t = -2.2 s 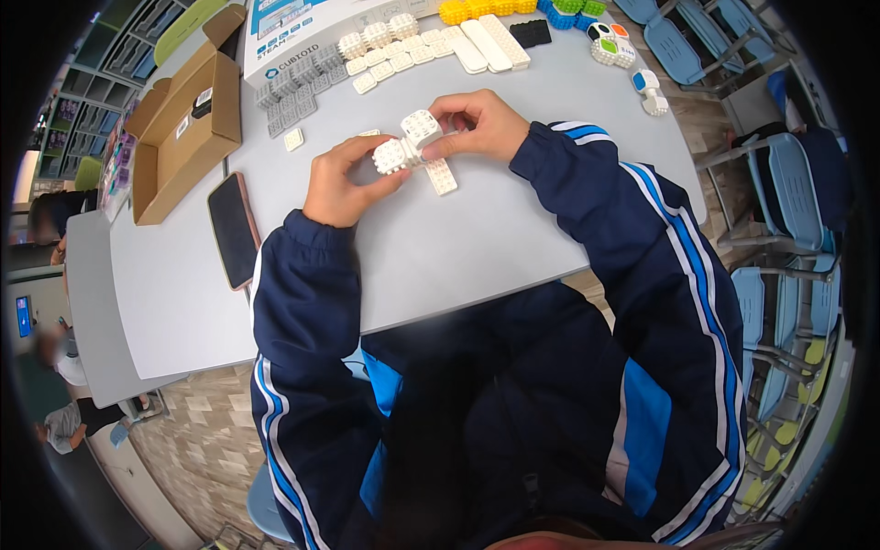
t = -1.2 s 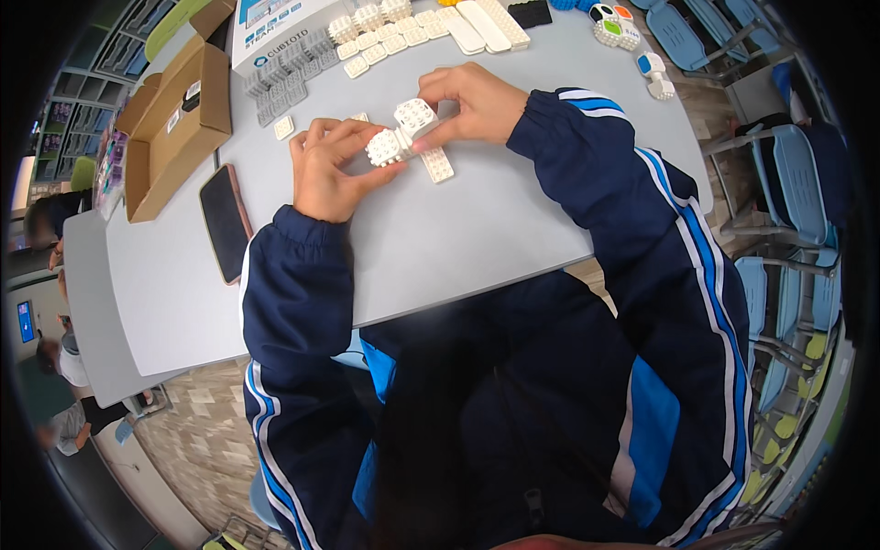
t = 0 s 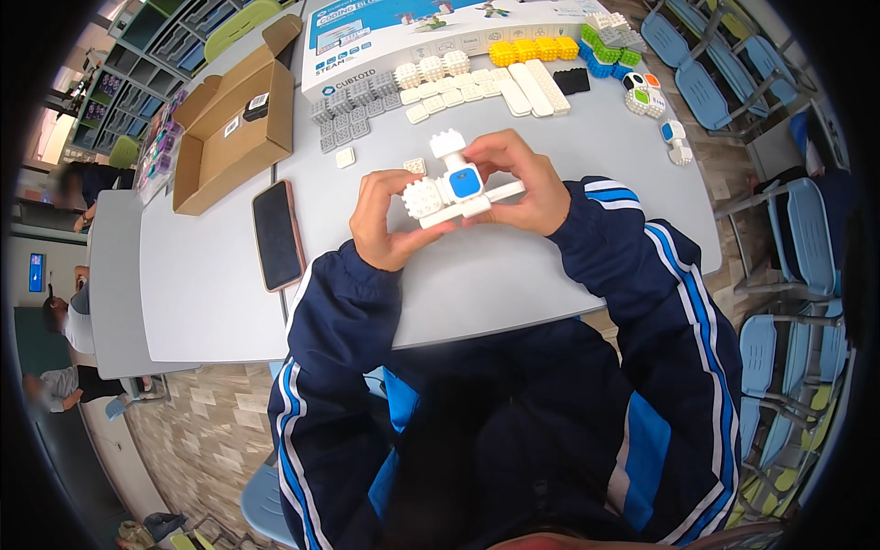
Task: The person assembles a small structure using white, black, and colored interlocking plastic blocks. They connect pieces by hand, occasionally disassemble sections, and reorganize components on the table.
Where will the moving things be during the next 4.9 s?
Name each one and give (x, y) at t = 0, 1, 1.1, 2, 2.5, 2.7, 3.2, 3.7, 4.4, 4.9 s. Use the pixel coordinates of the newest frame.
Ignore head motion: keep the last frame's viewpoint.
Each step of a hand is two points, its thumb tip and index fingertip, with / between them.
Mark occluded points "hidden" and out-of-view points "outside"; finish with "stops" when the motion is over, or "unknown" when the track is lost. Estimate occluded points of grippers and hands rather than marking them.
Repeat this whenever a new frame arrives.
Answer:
white cross-shaped block assembly with blue module: (454, 187) (461, 183) (462, 182) (474, 182) (475, 184) (475, 188) (475, 195) (477, 191) (484, 197) (486, 201)
small white square connector plate: (414, 166) (414, 166) (414, 166) (414, 166) (414, 166) (414, 166) (414, 164) (437, 164) (472, 168) (478, 168)
left hand: (451, 227)/(415, 178) (449, 209)/(426, 176) (447, 205)/(427, 174) (451, 214)/(449, 185) (452, 212)/(452, 183) (452, 217)/(447, 175) (416, 178)/(415, 151) (441, 182)/(434, 150) (478, 182)/(467, 155) (477, 181)/(470, 154)
right hand: (469, 224)/(457, 159) (486, 189)/(459, 166) (489, 193)/(457, 169) (500, 203)/(474, 184) (492, 201)/(471, 184) (495, 203)/(472, 190) (494, 191)/(473, 161) (491, 197)/(480, 138) (488, 194)/(474, 142) (487, 192)/(466, 148)

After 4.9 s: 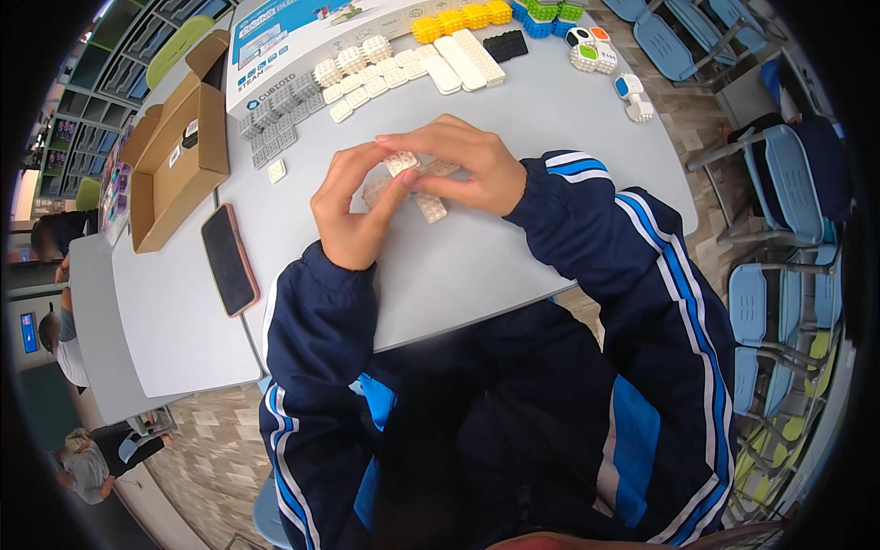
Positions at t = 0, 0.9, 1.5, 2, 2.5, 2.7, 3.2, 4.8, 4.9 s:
white cross-shaped block assembly with blue module: (418, 194) (411, 187) (405, 182) (409, 189) (422, 190) (426, 192) (421, 195) (431, 204) (432, 200)
black wedge block: (514, 44) (514, 44) (514, 44) (514, 44) (514, 44) (514, 44) (531, 53) (407, 180) (406, 174)
left hand: (404, 175)/(392, 148) (356, 160)/(382, 180) (389, 163)/(408, 188) (399, 169)/(410, 192) (401, 165)/(411, 192) (404, 171)/(413, 197) (386, 176)/(405, 201) (444, 208)/(425, 171) (443, 203)/(425, 171)
right hand: (416, 185)/(381, 145) (428, 114)/(429, 156) (407, 136)/(400, 170) (403, 153)/(407, 176) (429, 133)/(429, 134) (523, 47)/(520, 24) (526, 62)/(540, 50) (421, 177)/(405, 159) (418, 173)/(405, 158)

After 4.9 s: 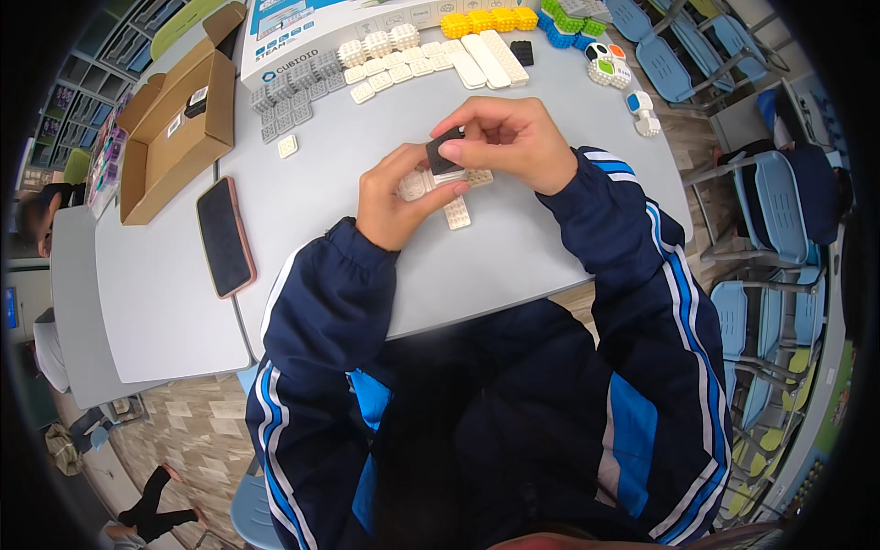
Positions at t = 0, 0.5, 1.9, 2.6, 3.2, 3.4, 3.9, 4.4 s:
white cross-shaped block assembly with blue module: (448, 188) (449, 186) (449, 236) (444, 230) (417, 173) (420, 174) (424, 179) (425, 183)
black wedge block: (445, 153) (453, 152) (448, 150) (451, 150) (413, 133) (415, 133) (424, 148) (429, 149)
left hand: (461, 191)/(445, 158) (461, 187)/(446, 150) (458, 196)/(461, 191) (450, 198)/(452, 189) (430, 166)/(416, 137) (432, 167)/(417, 141) (438, 188)/(413, 135) (287, 125)/(273, 117)
right hand: (448, 156)/(434, 141) (453, 155)/(442, 145) (453, 220)/(436, 144) (457, 221)/(431, 138) (437, 188)/(420, 130) (438, 185)/(423, 132) (443, 199)/(422, 137) (501, 73)/(513, 51)

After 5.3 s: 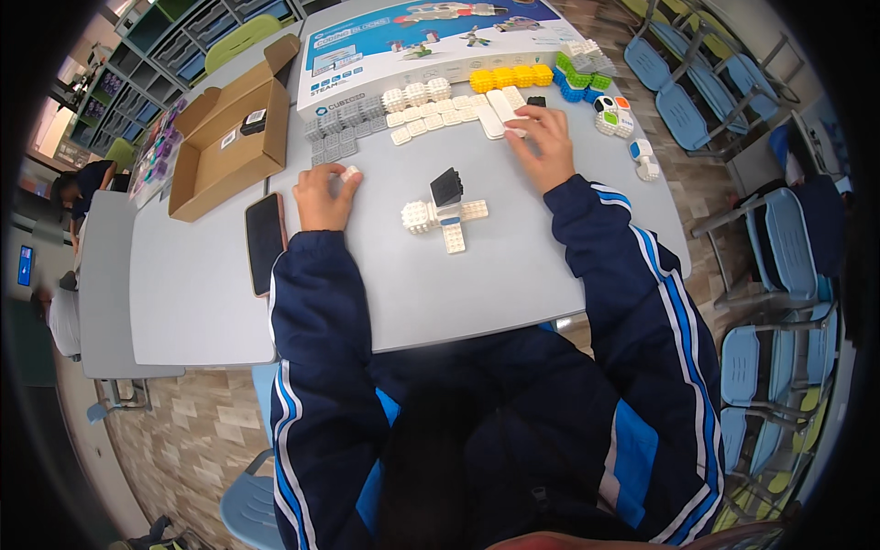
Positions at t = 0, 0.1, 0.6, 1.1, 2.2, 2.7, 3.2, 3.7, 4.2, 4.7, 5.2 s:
small white square connector plate: (349, 173) (372, 177) (446, 145) (450, 163) (443, 146) stops
left hand: (357, 180)/(343, 172) (378, 183)/(367, 171) (450, 160)/(442, 141) (458, 176)/(453, 157) (447, 169)/(449, 148) (446, 168)/(444, 148) unknown
right hand: (508, 139)/(506, 128) (499, 148)/(496, 139) (464, 147)/(459, 138) (542, 89)/(540, 78) (488, 92)/(476, 75) (488, 93)/(473, 75) (486, 92)/(472, 75) (486, 92)/(472, 76) (487, 93)/(473, 77) (484, 91)/(464, 67) (471, 90)/(460, 71)

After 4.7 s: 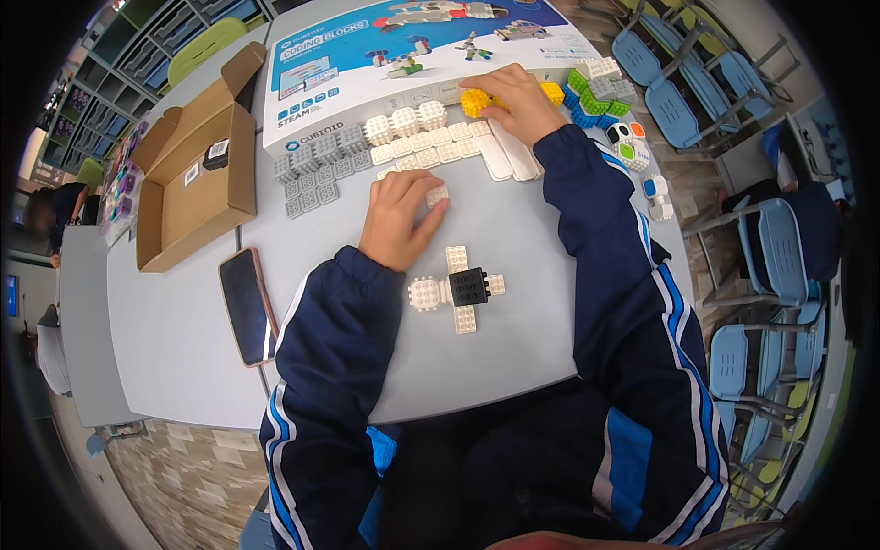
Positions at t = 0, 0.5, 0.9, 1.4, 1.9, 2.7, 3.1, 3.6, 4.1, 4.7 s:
small white square connector plate: (437, 197) (437, 198) (437, 198) (437, 198) (437, 198) (437, 198) (436, 201) (435, 204) (408, 221) (407, 207)
white studded cube: (432, 115) (432, 115) (429, 116) (430, 113) (434, 148) (401, 246) stops
gray studded cube: (351, 137) (351, 137) (348, 138) (344, 139) (340, 140) (368, 214) (384, 235) (392, 238) (349, 218) (350, 218)
left hand: (441, 205)/(440, 185) (361, 163)/(356, 146) (358, 146)/(352, 127) (355, 145)/(351, 130) (335, 154)/(326, 132) (394, 223)/(348, 199) (417, 254)/(384, 212) (420, 253)/(397, 217) (373, 218)/(346, 197) (373, 216)/(349, 198)
right hand: (485, 112)/(463, 84) (470, 113)/(458, 90) (432, 128)/(425, 105) (434, 122)/(425, 104) (450, 171)/(432, 152) (432, 229)/(419, 196) (429, 250)/(418, 222) (438, 221)/(429, 199) (420, 239)/(411, 219) (411, 260)/(397, 244)

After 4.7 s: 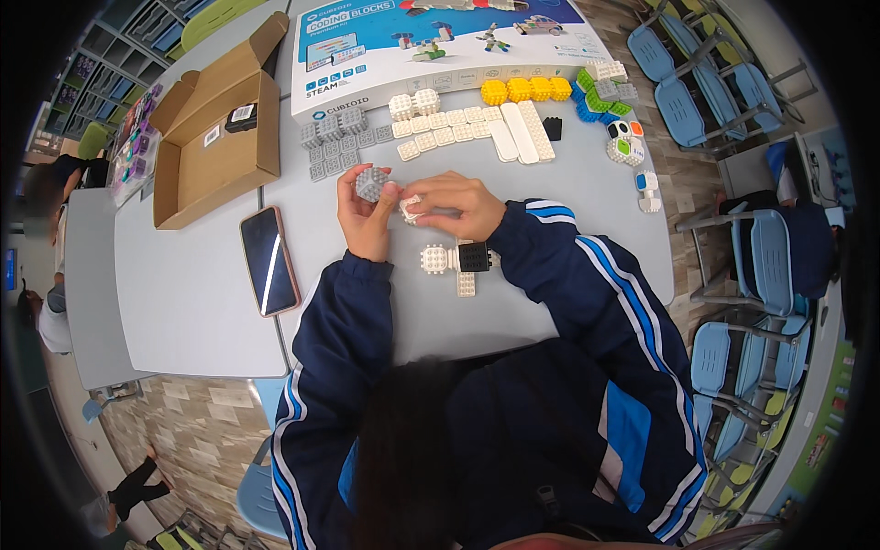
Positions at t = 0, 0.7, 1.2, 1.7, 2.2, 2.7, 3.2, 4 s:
white studded cube: (411, 209) (434, 175) (444, 197) (424, 199) (421, 198) (421, 198) (427, 200) (425, 183)
gray studded cube: (371, 184) (386, 186) (386, 186) (378, 174) (393, 177) (393, 175) (401, 175) (390, 171)
left hand: (391, 184)/(370, 165) (411, 192)/(387, 167) (408, 192)/(387, 169) (383, 180)/(369, 153) (393, 183)/(391, 161) (396, 181)/(392, 161) (408, 184)/(402, 160) (400, 178)/(388, 156)
right hand: (423, 225)/(412, 210) (441, 178)/(425, 154) (435, 221)/(431, 179) (427, 222)/(410, 177) (425, 224)/(411, 167) (425, 223)/(411, 169) (428, 223)/(415, 165) (436, 202)/(422, 168)

